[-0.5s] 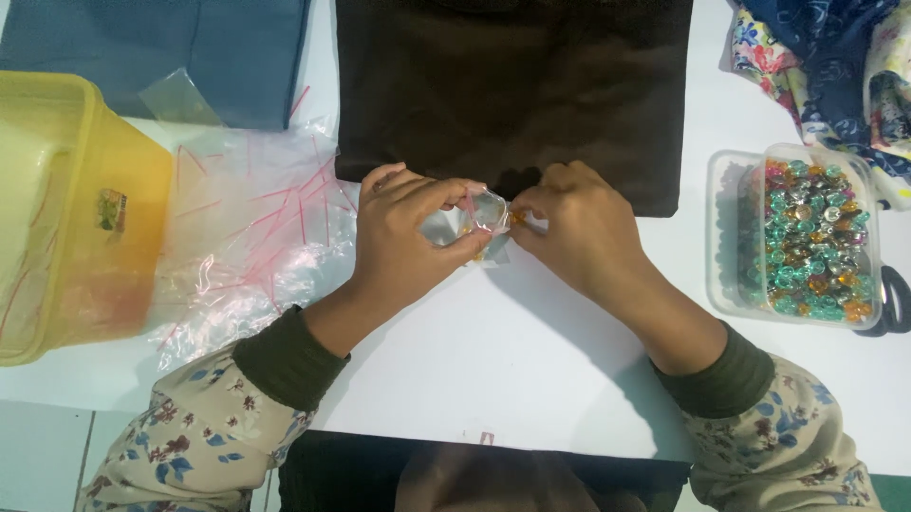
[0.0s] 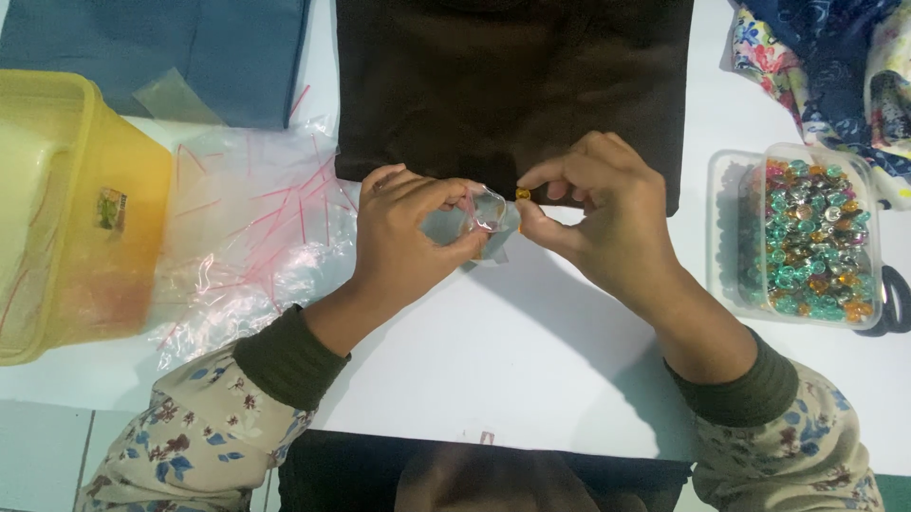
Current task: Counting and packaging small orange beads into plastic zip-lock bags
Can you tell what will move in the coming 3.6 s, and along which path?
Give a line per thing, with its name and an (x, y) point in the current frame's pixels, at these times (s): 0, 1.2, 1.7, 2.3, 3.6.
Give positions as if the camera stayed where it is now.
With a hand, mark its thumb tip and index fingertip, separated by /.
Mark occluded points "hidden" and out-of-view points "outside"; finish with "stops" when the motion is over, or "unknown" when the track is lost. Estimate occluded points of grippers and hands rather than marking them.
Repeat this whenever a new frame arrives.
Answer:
small orange bead: hidden (527, 230) (527, 230) hidden (532, 188)
right hand: (516, 199)/(525, 182) (514, 188)/(515, 174) (518, 188)/(521, 183) (530, 227)/(535, 223) (526, 195)/(530, 182)

